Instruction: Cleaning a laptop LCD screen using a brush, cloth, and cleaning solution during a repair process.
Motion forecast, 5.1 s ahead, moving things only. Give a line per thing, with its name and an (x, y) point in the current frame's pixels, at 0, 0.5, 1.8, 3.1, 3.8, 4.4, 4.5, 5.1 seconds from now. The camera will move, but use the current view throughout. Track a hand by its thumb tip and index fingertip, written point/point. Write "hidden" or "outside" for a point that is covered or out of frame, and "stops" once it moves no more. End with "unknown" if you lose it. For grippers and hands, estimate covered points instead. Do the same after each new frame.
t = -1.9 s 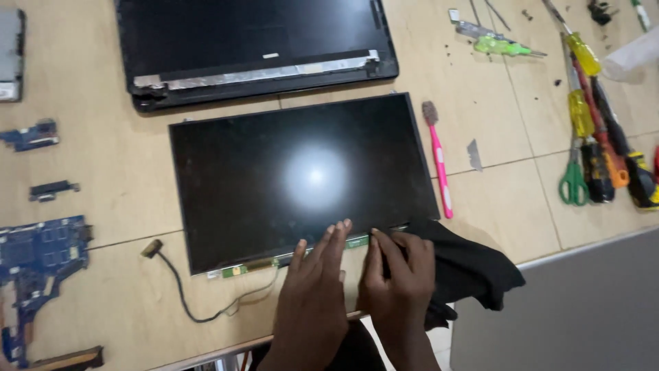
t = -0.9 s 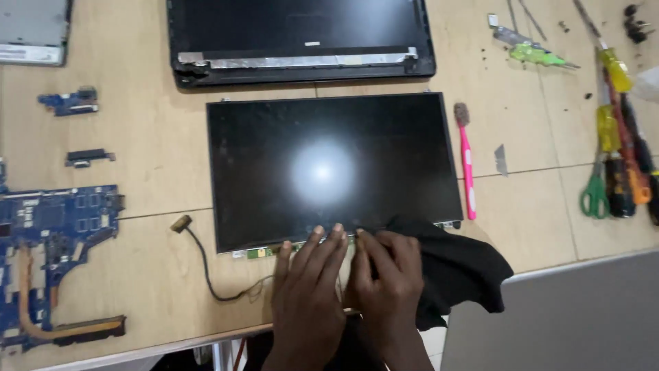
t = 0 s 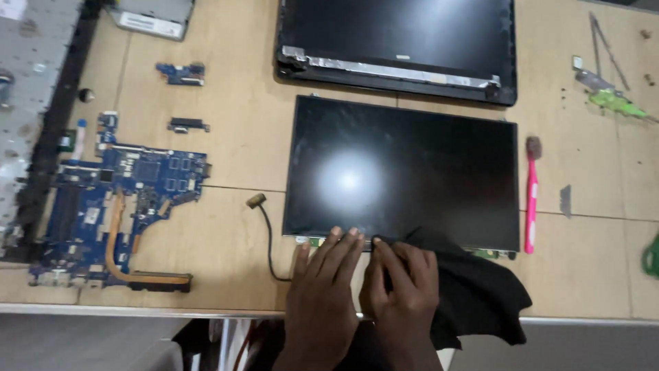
black cleaning cloth: (472, 291) (476, 290) (439, 293) (442, 292) (417, 285) (445, 298) (482, 307) (582, 317)
left hand: (349, 277)/(363, 238) (355, 280)/(369, 241) (310, 271)/(312, 240) (289, 275)/(288, 238) (277, 275)/(281, 240) (285, 272)/(286, 243) (290, 263)/(287, 241) (475, 270)/(478, 241)
right hand: (380, 248)/(377, 241) (374, 250)/(375, 240) (334, 245)/(332, 236) (331, 242)/(327, 233) (307, 242)/(299, 232) (346, 251)/(339, 243) (400, 249)/(393, 239) (553, 250)/(555, 240)

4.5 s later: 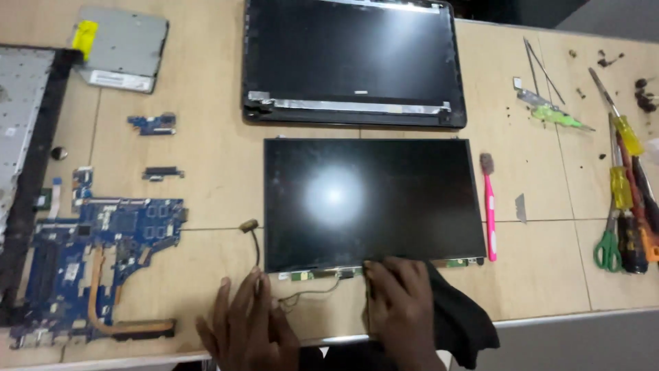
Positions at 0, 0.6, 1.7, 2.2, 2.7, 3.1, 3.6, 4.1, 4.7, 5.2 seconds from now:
black cleaning cloth: (455, 319) (546, 317) (556, 277) stops
clear bottle with white cap: hidden outside outside (535, 237) (480, 238) (449, 245) (447, 264) (434, 254) (414, 252) (399, 260)
left hand: (270, 301)/(266, 279) (444, 287)/(443, 259) (502, 263)/(493, 254) (521, 264)/(491, 217) (479, 272)/(465, 231) (450, 237)/(419, 183) (415, 246)/(399, 203) (381, 244)/(374, 218) (290, 240)/(287, 222) (337, 251)/(325, 220)
right hand: (373, 275)/(365, 266) (509, 261)/(510, 252) outside (518, 231)/(527, 186) (481, 224)/(477, 182) (448, 218)/(440, 183) (461, 235)/(428, 193) (423, 233)/(400, 191) (377, 259)/(351, 201) (375, 286)/(339, 207)

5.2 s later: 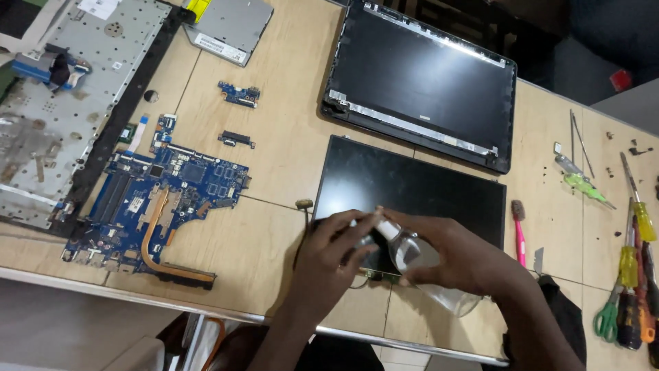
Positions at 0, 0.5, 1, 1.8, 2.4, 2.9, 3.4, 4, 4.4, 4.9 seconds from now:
clear bottle with white cap: (430, 266) (435, 235) (445, 222) (455, 213) (471, 212) (453, 211) (432, 201) (417, 202) (421, 213) (439, 202)
left hand: (370, 246)/(372, 213) (369, 238)/(366, 213) (378, 234)/(371, 212) (377, 239)/(371, 210) (354, 236)/(348, 213) (352, 234)/(350, 211) (346, 237)/(344, 219) (353, 237)/(340, 209) (363, 223)/(363, 206) (374, 234)/(370, 210)
right hand: (401, 284)/(381, 207) (450, 265)/(451, 228) (418, 240)/(424, 237) (445, 225)/(450, 219) (458, 220)/(483, 254) (438, 220)/(446, 205) (415, 216)/(421, 205) (400, 222)/(410, 207) (388, 237)/(402, 198) (410, 220)/(415, 217)

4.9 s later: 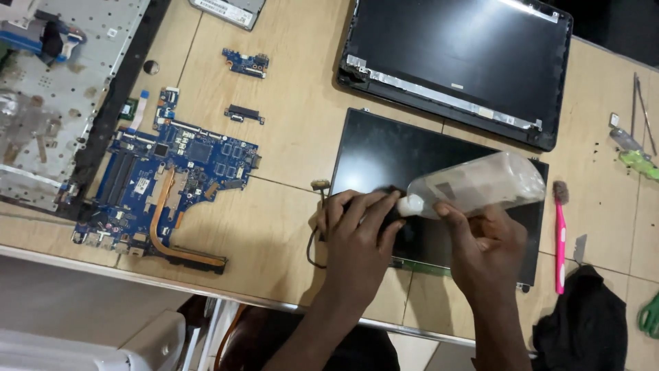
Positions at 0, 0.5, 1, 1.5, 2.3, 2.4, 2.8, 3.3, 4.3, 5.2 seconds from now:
clear bottle with white cap: (476, 185) (474, 181) (475, 180) (477, 183) (472, 180) (471, 182) (517, 189) (447, 173) (505, 212) (549, 192)
left hand: (398, 219)/(394, 193) (384, 229)/(369, 189) (382, 227)/(368, 186) (384, 226)/(371, 190) (401, 220)/(397, 197) (401, 218)/(395, 194) (385, 223)/(375, 186) (381, 225)/(357, 180) stops
right hand: (440, 206)/(445, 201) (436, 203)/(443, 195) (449, 197)/(450, 211) (450, 195)/(450, 197) (458, 199)/(454, 181) (451, 201)/(452, 181) (463, 196)/(480, 191) (421, 183)/(426, 174) (479, 221)/(484, 210) (521, 199)/(522, 210)

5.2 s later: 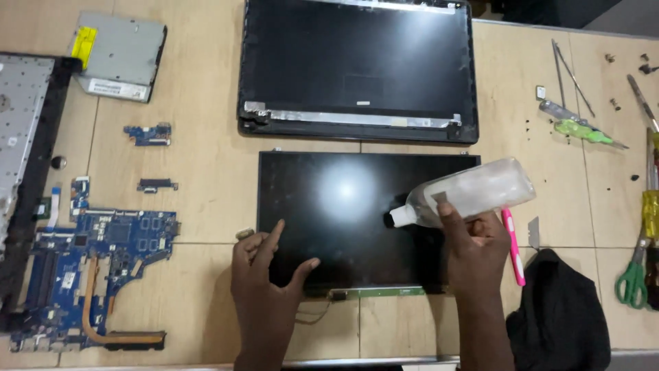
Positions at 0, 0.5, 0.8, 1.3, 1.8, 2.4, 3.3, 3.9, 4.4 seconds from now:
black cleaning cloth: (558, 307) (558, 307) (558, 307) (558, 307) (558, 307) (558, 307) (568, 329) (449, 306) (466, 318)
clear bottle with white cap: (465, 194) (481, 220) (510, 211) (345, 229) (365, 222) (600, 202) (624, 186) stops
left hand: (312, 260)/(280, 223) (310, 260)/(281, 218) (313, 259)/(281, 220) (335, 272)/(301, 222) (430, 243)/(411, 202) (526, 294)/(530, 263) (466, 271)/(468, 259) (409, 270)/(414, 266) (443, 274)/(446, 260)
right hand: (444, 205)/(452, 214) (465, 229)/(499, 265) (506, 215)/(505, 203) (402, 218)/(365, 207) (426, 235)/(429, 230) (573, 199)/(617, 196) (614, 326)/(603, 306) (446, 289)/(459, 260) (470, 280)/(458, 278)

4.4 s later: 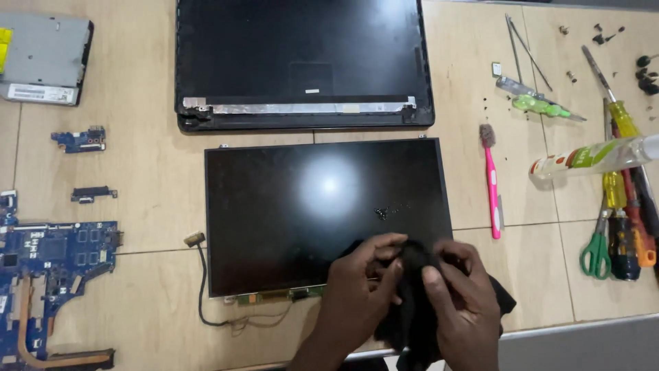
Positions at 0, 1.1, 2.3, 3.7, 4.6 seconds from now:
black cleaning cloth: (422, 304) (434, 287) (296, 319) (440, 265) (328, 244)
left hand: (401, 260)/(406, 246) (305, 273)/(289, 238) (205, 292)/(198, 283) (238, 312)/(237, 285) (230, 276)/(219, 286)
right hand: (428, 265)/(418, 263) (386, 263)/(388, 247) (268, 304)/(270, 277) (384, 238)/(391, 232) (276, 273)/(278, 254)

